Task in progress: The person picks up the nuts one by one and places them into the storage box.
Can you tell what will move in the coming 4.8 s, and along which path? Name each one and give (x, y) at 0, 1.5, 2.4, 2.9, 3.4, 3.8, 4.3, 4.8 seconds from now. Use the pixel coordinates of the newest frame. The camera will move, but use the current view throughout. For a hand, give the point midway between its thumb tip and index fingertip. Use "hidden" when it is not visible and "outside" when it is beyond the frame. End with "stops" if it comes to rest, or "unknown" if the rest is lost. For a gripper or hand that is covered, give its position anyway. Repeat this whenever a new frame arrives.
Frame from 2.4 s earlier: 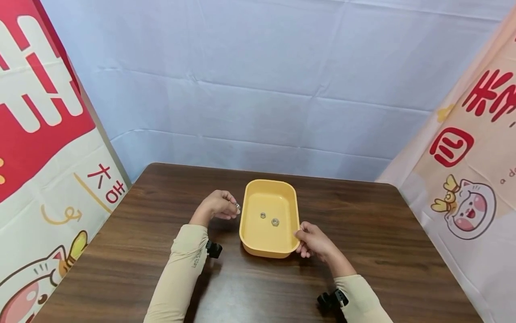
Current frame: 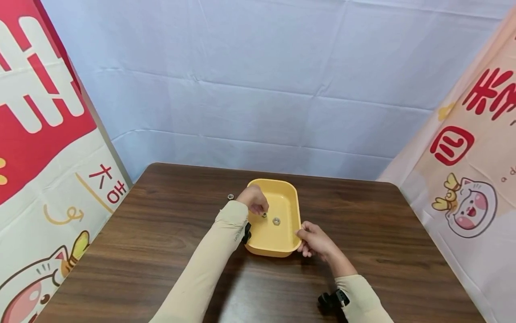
left hand: (272, 209) (284, 207) (271, 206) (260, 206) (250, 208) (245, 208) (240, 211) (238, 215)

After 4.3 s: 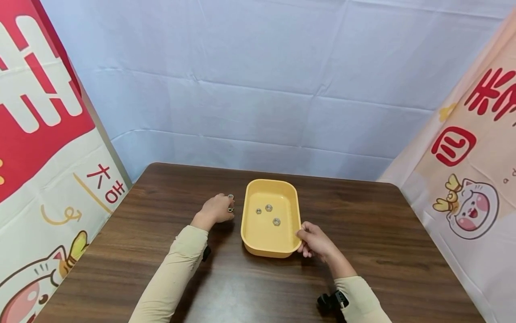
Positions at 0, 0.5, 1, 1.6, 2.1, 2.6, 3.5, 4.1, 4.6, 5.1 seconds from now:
medium silver hex nut: (231, 210) (231, 210) (231, 210) (231, 210) (228, 212) (227, 215) (229, 211) (238, 209) (247, 207) (253, 207)
left hand: (240, 212) (238, 215) (235, 213) (235, 210) (233, 213) (234, 215) (235, 211) (244, 209) (253, 211) (258, 210)

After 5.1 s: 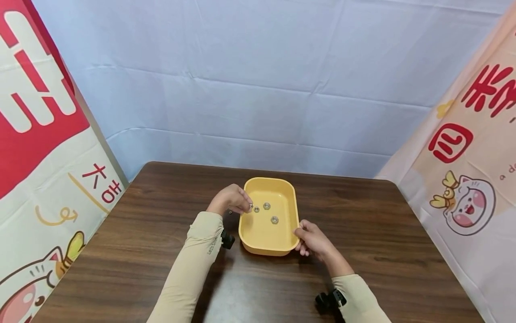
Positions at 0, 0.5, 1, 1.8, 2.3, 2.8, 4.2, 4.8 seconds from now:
medium silver hex nut: (251, 205) (256, 206) hidden hidden (250, 226) stops
left hand: (256, 208) (261, 208) (268, 210) (272, 210) (275, 208) (276, 207) (245, 206) (236, 210)

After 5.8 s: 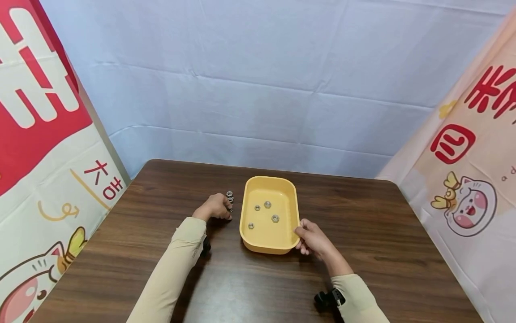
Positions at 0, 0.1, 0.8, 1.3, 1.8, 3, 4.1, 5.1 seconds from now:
tiny silver nut: hidden hidden (232, 214) hidden hidden (232, 213) (241, 208) (256, 207)
left hand: (237, 213) (238, 213) (237, 214) (236, 213) (233, 213) (238, 212) (246, 209) (260, 205)

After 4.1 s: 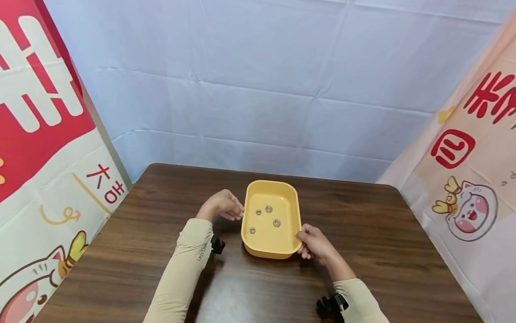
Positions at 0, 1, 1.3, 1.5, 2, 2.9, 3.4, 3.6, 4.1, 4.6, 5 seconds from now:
tiny silver nut: (243, 213) (257, 211) hidden hidden hidden (267, 224) stops
left hand: (248, 213) (261, 210) (266, 211) (269, 211) (271, 212) (275, 218) (280, 216) (280, 217) (282, 213) (273, 208) (265, 206)

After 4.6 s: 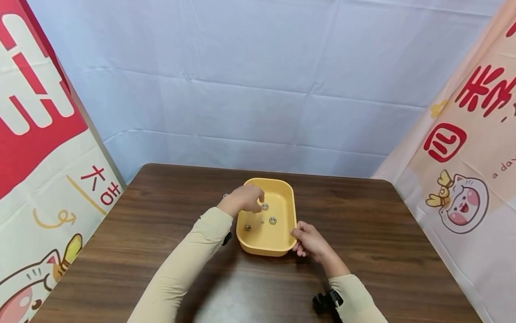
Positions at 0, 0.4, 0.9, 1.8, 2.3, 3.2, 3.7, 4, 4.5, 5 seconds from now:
left hand: (268, 205) (260, 204) (251, 203) (240, 206) (237, 210) (235, 212) (234, 211) stops

